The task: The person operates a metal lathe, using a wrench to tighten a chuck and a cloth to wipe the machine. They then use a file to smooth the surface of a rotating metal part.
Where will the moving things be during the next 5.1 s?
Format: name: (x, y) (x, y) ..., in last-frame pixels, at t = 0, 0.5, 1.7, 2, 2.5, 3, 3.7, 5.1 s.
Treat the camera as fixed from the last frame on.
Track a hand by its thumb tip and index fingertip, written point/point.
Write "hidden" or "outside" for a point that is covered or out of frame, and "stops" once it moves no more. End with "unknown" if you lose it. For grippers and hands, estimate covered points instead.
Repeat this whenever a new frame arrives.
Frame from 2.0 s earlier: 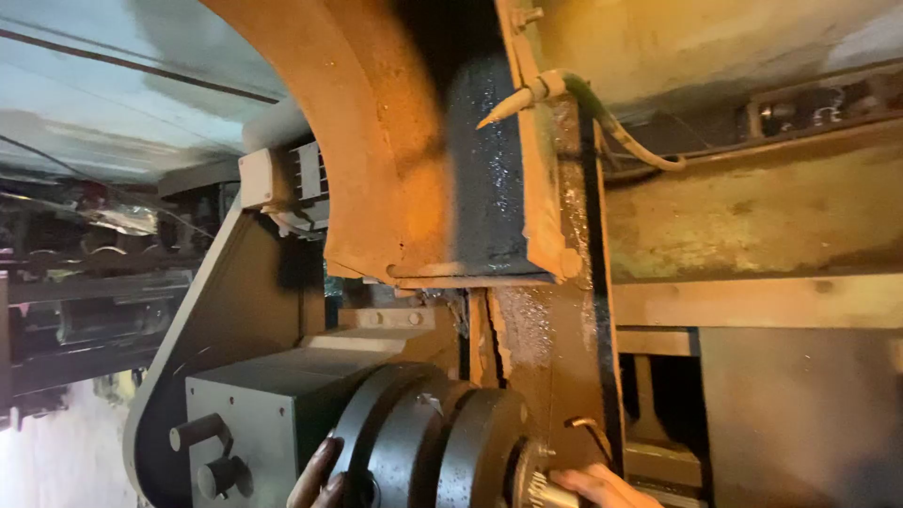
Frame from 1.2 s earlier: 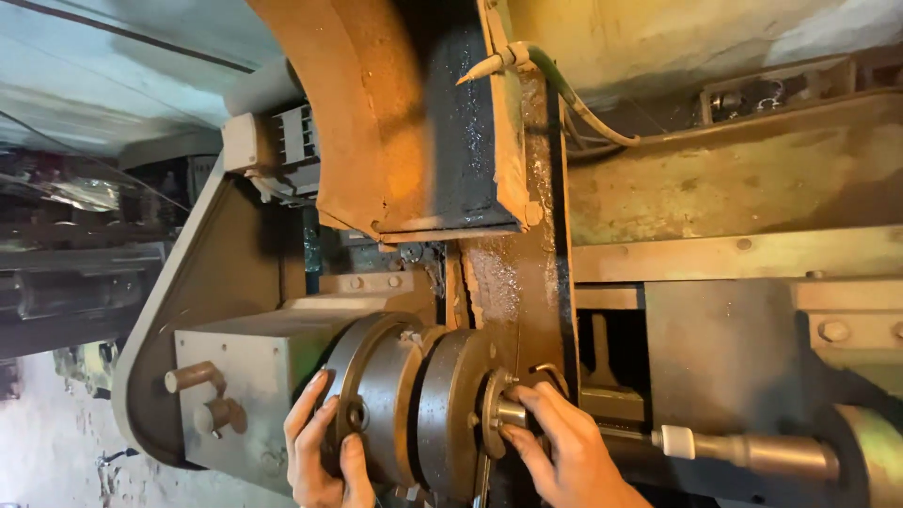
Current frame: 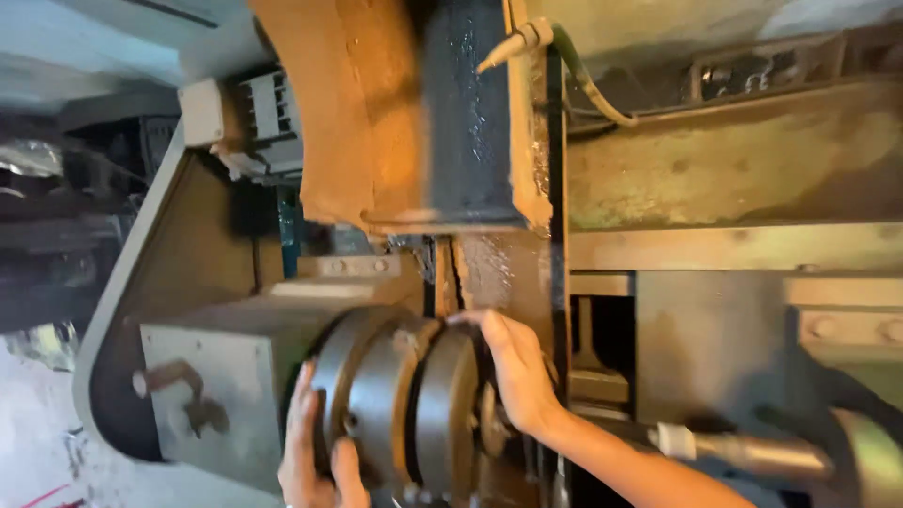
round steel lathe chuck: (398, 404) (401, 379) (401, 408) (370, 452) (431, 323) (435, 327) (432, 324) (422, 317)
long hooked wrench: (544, 371) (544, 371) (557, 442) outside (502, 457) (499, 440) (496, 425) (506, 395)
left hand: (333, 432)/(304, 389) (333, 444)/(281, 408) (372, 446)/(295, 446) outside (538, 339)/(543, 315) (526, 360)/(536, 332) (540, 343)/(542, 323) (549, 358)/(537, 328)
right hand: (489, 313)/(450, 327) (541, 384)/(548, 368) (562, 460)/(567, 449) outside outside/(472, 483) (490, 504)/(473, 482) (482, 488)/(465, 478) (472, 481)/(456, 481)

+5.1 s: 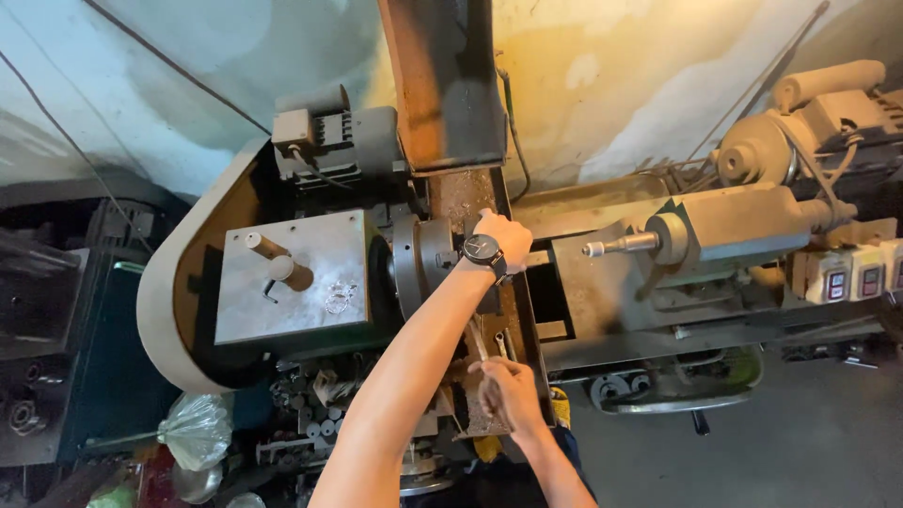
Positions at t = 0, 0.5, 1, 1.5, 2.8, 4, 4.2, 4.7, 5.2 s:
round steel lathe chuck: (432, 258) (437, 260) (420, 271) (420, 271) (420, 271) (420, 271) (420, 271) (420, 271) (429, 284)
long hooked wrench: (481, 350) (499, 384) (532, 357) stops
smooth cylindrical steel plug: hidden hidden (533, 246) (486, 202) (317, 296) stops
small splined steel sleeve: hidden hidden hidden (494, 210) (326, 301) stops
grey-brown cloth rag: (336, 384) (336, 384) (336, 384) (336, 384) (349, 398) outside (696, 486) (601, 348) (508, 278)
left hand: (519, 265)/(509, 252) (529, 261)/(515, 251) (540, 245)/(517, 235) (499, 207)/(485, 199) (307, 416)/(296, 409) (707, 492)/(717, 480) (693, 413)/(699, 415) (533, 285)/(539, 264) (407, 234)/(379, 251)
right hand: (478, 366)/(464, 376) (531, 409)/(522, 423) (538, 395)/(543, 370) (540, 376)/(532, 359) (572, 424)/(563, 416) (758, 500)/(754, 483) outside (603, 342)/(586, 307) (512, 300)/(507, 250)

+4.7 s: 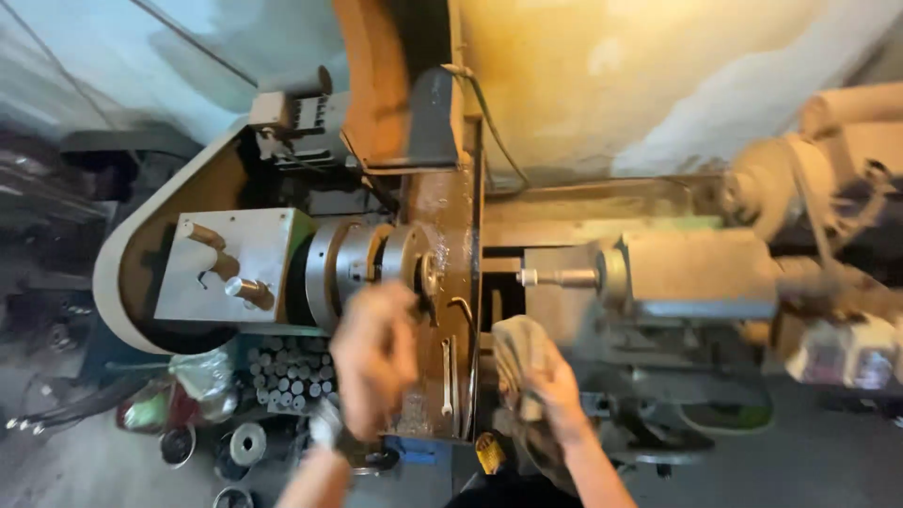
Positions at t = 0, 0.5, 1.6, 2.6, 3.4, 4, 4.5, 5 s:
smooth cylindrical steel plug: (237, 286) (237, 286) (237, 286) (237, 286) (237, 286) (237, 286) (237, 286) (245, 357)
grey-brown cloth rag: (525, 374) (444, 287) (491, 343) (486, 331) (457, 309) (423, 469) (360, 479) (304, 488)
left hand: (414, 315)/(417, 295) (354, 229)/(328, 243) (416, 400)/(407, 374) (352, 229)/(332, 210) (388, 404)/(381, 386) (400, 438)/(407, 414) unknown
right hand: (518, 371)/(522, 327) (445, 310)/(447, 257) (496, 303)/(477, 300) (484, 327)/(478, 286) (439, 302)/(434, 270) (428, 454)/(415, 438) (226, 401)/(240, 383) (165, 337)/(193, 313)

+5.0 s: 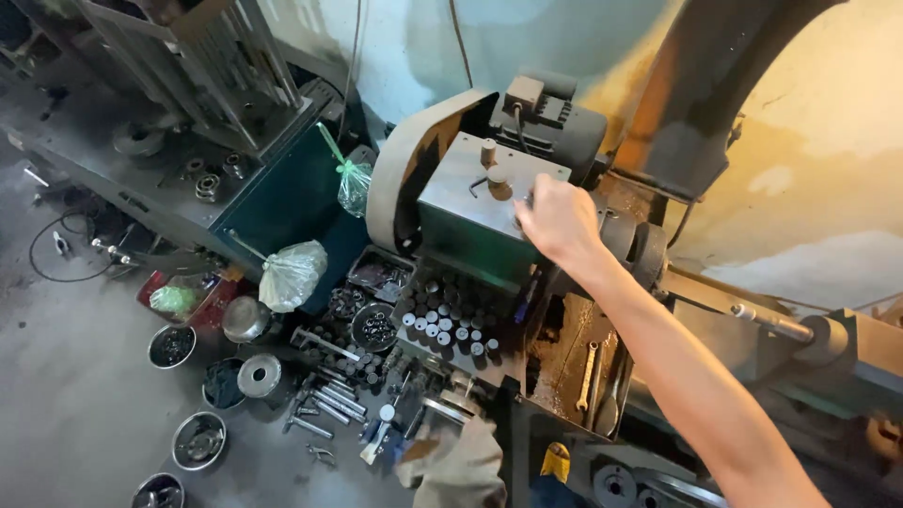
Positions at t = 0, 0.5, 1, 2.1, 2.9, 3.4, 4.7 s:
round steel lathe chuck: (624, 246) (624, 246) (624, 246) (624, 246) (624, 246) (624, 246) (635, 263)
smooth cylindrical steel plug: (543, 264) (532, 323) (518, 391) (633, 448) (705, 431) (696, 399) (679, 317)
small splined steel sleeve: (544, 220) (544, 220) (544, 220) (544, 220) (551, 226) (680, 311) (670, 309)
grey-brown cloth rag: (537, 394) (477, 380) (476, 382) (478, 287) (468, 309) stops
right hand: (514, 211)/(539, 206) (509, 367)/(510, 379) (532, 398)/(526, 371) (656, 451)/(641, 442) (724, 439)/(699, 417) (708, 408)/(695, 390) (686, 321)/(680, 309)

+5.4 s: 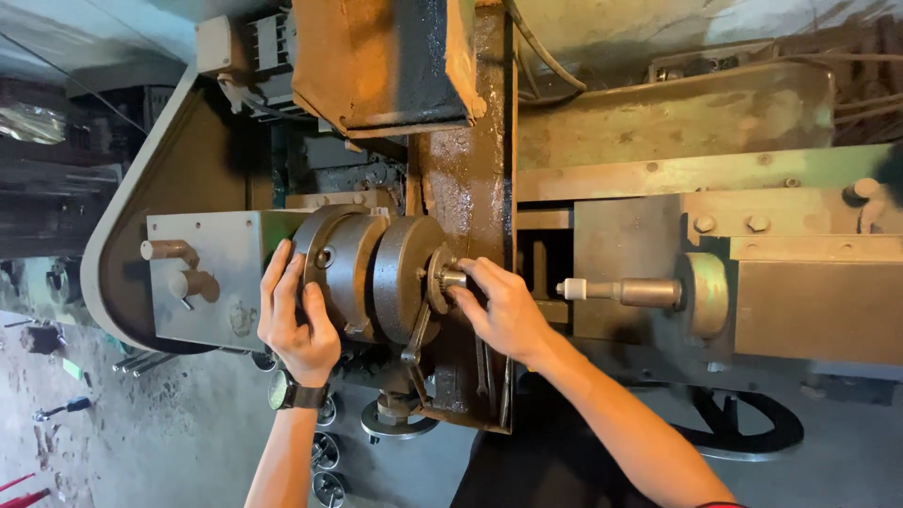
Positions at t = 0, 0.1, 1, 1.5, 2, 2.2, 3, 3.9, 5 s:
round steel lathe chuck: (370, 275) (368, 273) (369, 281) (366, 283) (367, 276) (356, 279) (347, 295) (325, 290) (380, 232)
long hooked wrench: (505, 381) (505, 381) (505, 381) (505, 381) (505, 381) (505, 381) (487, 355) (417, 433) (420, 361)
left hand: (305, 284)/(299, 256) (304, 283)/(297, 255) (313, 284)/(297, 250) (310, 287)/(294, 252) (301, 294)/(285, 260) (291, 299)/(268, 270) (288, 315)/(257, 291) (376, 332)/(364, 315) (447, 266)/(446, 254)
right hand: (452, 294)/(456, 264) (452, 291)/(458, 262) (465, 191)/(416, 215) (453, 194)/(408, 220) (447, 202)/(429, 215) (463, 258)/(470, 248) (479, 403)/(498, 396) (439, 477)/(403, 450) (410, 391)/(400, 369)

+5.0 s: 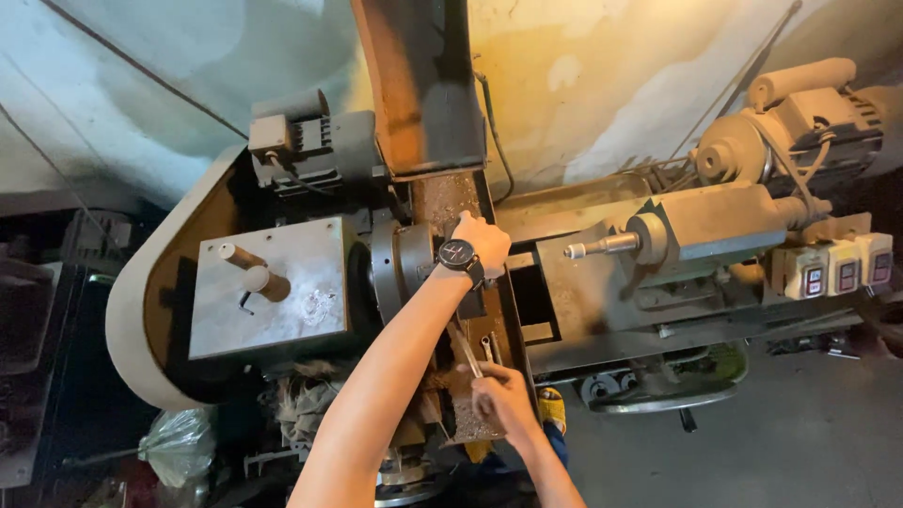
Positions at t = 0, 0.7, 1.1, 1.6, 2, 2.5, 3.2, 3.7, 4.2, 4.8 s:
long hooked wrench: (471, 360) (455, 365) (489, 390) (513, 356) (502, 353) stops
smooth cylindrical steel plug: hidden hidden hidden (495, 234) (265, 331) hidden hidden hidden hidden hidden
curved hinged chuck guard: (420, 82) (420, 82) (420, 82) (420, 82) (420, 82) (420, 82) (412, 10) (413, 257) (400, 264) (400, 264)
large black handwheel with steel rim: (666, 391) (666, 391) (666, 391) (666, 391) (666, 391) (666, 391) (666, 391) (653, 399) (601, 404) (664, 410)
left hand: (490, 265)/(485, 260) (505, 273)/(487, 261) (510, 264)/(493, 259) (502, 236)/(497, 223) (284, 315)/(262, 305) (383, 40)/outside outside (464, 385)/(417, 349) (490, 410)/(434, 408) (720, 398)/(705, 372)
right hand: (471, 383)/(455, 371) (455, 384)/(441, 371) (529, 429)/(498, 432) (514, 394)/(518, 362) (502, 428)/(497, 404) (506, 395)/(500, 387) (577, 410)/(572, 401) (656, 396)/(645, 392) (661, 422)/(670, 409) (693, 443)/(690, 458)

